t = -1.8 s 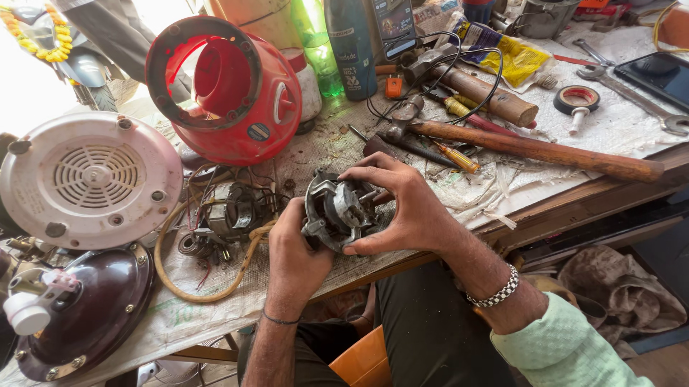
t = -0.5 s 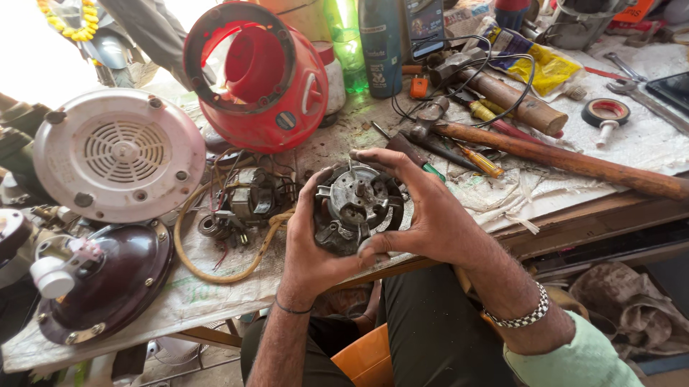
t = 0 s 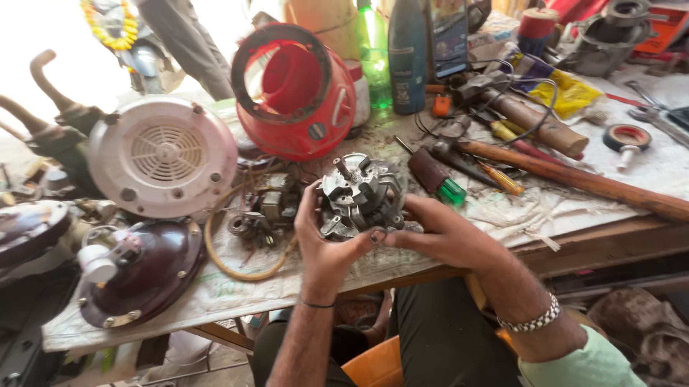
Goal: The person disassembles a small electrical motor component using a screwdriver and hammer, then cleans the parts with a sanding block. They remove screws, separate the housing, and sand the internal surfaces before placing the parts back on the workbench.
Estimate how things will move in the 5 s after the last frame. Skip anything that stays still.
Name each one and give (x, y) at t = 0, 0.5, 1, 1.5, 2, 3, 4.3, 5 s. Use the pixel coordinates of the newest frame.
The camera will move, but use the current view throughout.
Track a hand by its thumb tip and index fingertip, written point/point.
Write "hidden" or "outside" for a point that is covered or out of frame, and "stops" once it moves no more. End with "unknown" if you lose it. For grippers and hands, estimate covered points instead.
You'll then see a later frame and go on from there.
grey metal motor housing: (361, 199) (394, 192) (390, 202) (391, 201) (384, 199) (374, 195) (392, 195) (403, 205)
motor rotor with shaft and fan disc: hidden hidden hidden hidden hidden (378, 189) (381, 193) (407, 200)
left hand: (385, 231)/(350, 182) (417, 225)/(365, 166) (413, 227)/(358, 179) (414, 226)/(359, 178) (407, 219)/(354, 184) (372, 210)/(340, 185) (409, 229)/(380, 181) (432, 243)/(389, 180)
right hand: (392, 236)/(377, 210) (403, 225)/(397, 194) (411, 225)/(395, 203) (411, 224)/(396, 204) (401, 225)/(386, 201) (383, 233)/(382, 200) (404, 217)/(404, 191) (434, 204)/(413, 200)

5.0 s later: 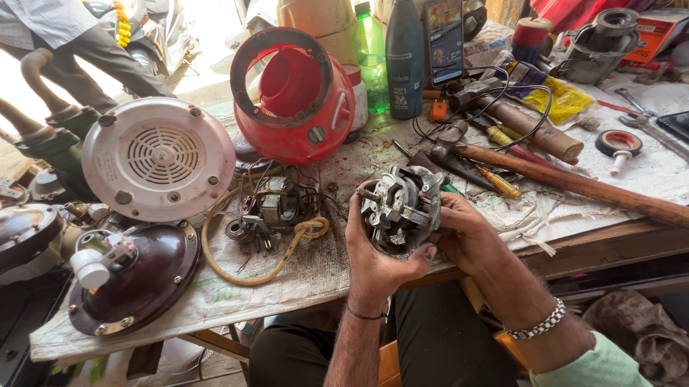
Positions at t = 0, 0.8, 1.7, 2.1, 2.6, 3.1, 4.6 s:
grey metal motor housing: (401, 209) (391, 211) (389, 206) (395, 194) (386, 197) (393, 204) (410, 217)
motor rotor with shaft and fan disc: (405, 204) (397, 209) (397, 209) (401, 191) (393, 195) hidden hidden
left hand: (431, 246)/(387, 183) (360, 206)/(360, 179) (356, 217)/(316, 171) (434, 235)/(374, 173) (424, 220)/(369, 180) (431, 229)/(366, 183) (447, 248)/(378, 202)
right hand: (432, 208)/(410, 204) (413, 223)/(399, 196) (405, 231)/(401, 188) (418, 216)/(407, 184) (400, 224)/(398, 184) (399, 232)/(399, 191) (411, 232)/(417, 193)

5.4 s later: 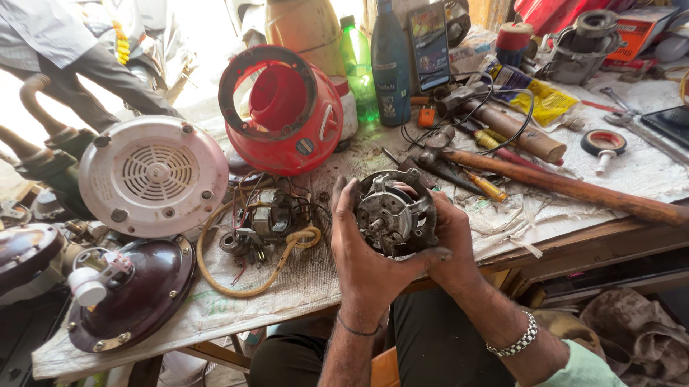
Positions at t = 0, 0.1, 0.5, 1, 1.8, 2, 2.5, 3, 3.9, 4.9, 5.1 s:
grey metal motor housing: (392, 213) (392, 210) (386, 201) (391, 200) (367, 198) (370, 197) (368, 190) (376, 189) (373, 217) (308, 214) (317, 216)
ball-peen hammer with long wooden handle: (552, 182) (552, 182) (552, 182) (557, 174) (466, 236) (544, 254) (495, 254) (469, 247) (555, 168) (533, 190) (533, 190)
left hand: (446, 254)/(355, 184) (444, 247)/(359, 182) (413, 219)/(366, 174) (420, 222)/(386, 174) (404, 215)/(362, 174) (402, 210)/(359, 171) (400, 206)/(360, 165) (410, 206)/(373, 165) (402, 231)/(370, 194) (294, 234)/(292, 199) (281, 227)/(313, 188)
right hand: (396, 231)/(398, 193) (397, 229)/(398, 189) (478, 182)/(482, 150) (487, 167)/(504, 156) (486, 265)/(495, 235) (507, 267)/(516, 242) (492, 280)/(500, 236) (493, 279)/(501, 243) (487, 167)/(489, 144) (395, 197)/(398, 146) (396, 193)/(415, 151)

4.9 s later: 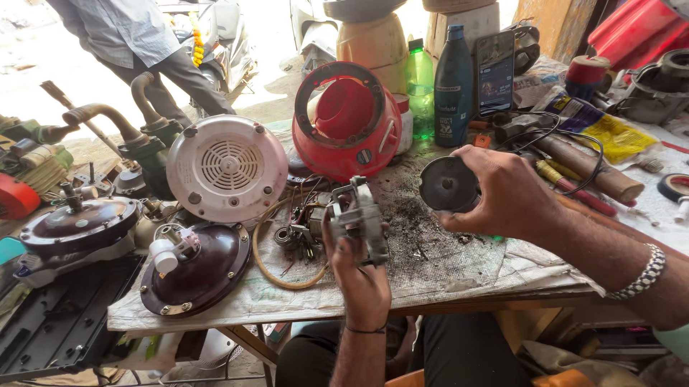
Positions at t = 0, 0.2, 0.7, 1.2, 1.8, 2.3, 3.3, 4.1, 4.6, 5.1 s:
grey metal motor housing: (360, 220) (368, 223) (369, 219) (363, 213) (406, 184) (431, 183) (426, 187) stops
motor rotor with shaft and fan disc: (450, 185) (460, 184) (455, 208) (447, 230) (515, 207) (502, 204) (470, 224) (393, 243) (410, 259) (410, 259)
folded dark brown sandpaper: (469, 197) (469, 197) (469, 197) (469, 197) (469, 197) (469, 197) (469, 197) (469, 197) (479, 200) (457, 231)
left hand: (341, 238)/(341, 204) (329, 230)/(363, 197) (333, 229)/(385, 208) (327, 229)/(371, 205) (403, 179)/(396, 184) (441, 195)/(407, 163) (441, 210)/(427, 178) (401, 249)/(392, 223) (413, 273)/(398, 236) (418, 280)/(404, 241)
right hand: (443, 216)/(452, 166) (445, 213)/(468, 173) (438, 232)/(463, 206) (432, 250)/(455, 211) (494, 207)/(527, 192) (483, 223)/(518, 198) (454, 249)/(495, 215) (515, 217)/(519, 195) (476, 231)/(481, 208) (460, 258)/(451, 222)

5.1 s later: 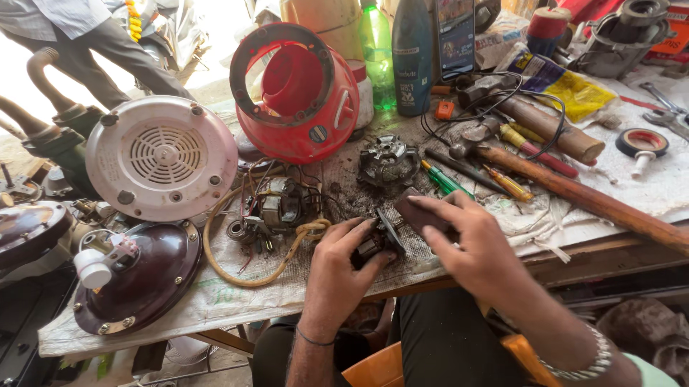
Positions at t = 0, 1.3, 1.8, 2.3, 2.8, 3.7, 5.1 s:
motor rotor with shaft and fan disc: (379, 238) (387, 236) (390, 242) (391, 237) (395, 237) (391, 225) (391, 225)
folded dark brown sandpaper: (420, 211) (444, 185) (420, 214) (411, 210) (414, 200) (420, 191) (404, 207)
left hand: (389, 258)/(372, 220) (394, 258)/(382, 202) (396, 264)/(396, 205) (395, 260)/(393, 204) (393, 263)/(393, 206) (394, 247)/(381, 199) (385, 235)/(374, 197)
right hand: (429, 232)/(418, 196) (460, 198)/(461, 174) (427, 222)/(433, 190) (424, 215)/(428, 195) (424, 204)/(431, 188) (423, 208)/(431, 189) (420, 206)/(436, 189)

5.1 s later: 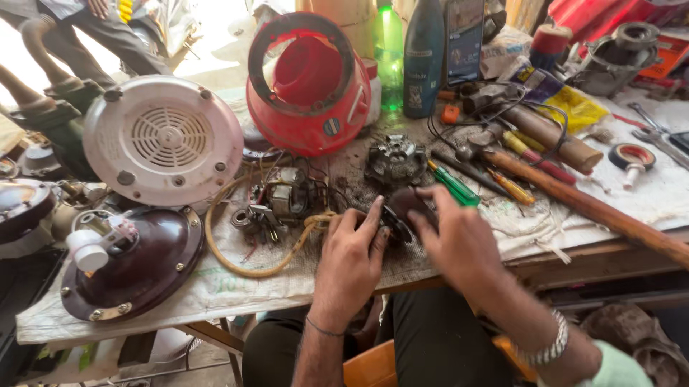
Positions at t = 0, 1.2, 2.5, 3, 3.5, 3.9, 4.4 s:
folded dark brown sandpaper: (409, 205) (428, 187) (425, 197) (445, 199) (444, 196) (439, 202) (436, 207)
left hand: (386, 233)/(376, 195) (393, 244)/(385, 203) stops
right hand: (419, 207)/(435, 192) (416, 204)/(425, 189) (426, 200)/(439, 183) (458, 192)/(443, 183) (451, 200)/(448, 174) (445, 204)/(445, 187) (449, 203)/(438, 178)

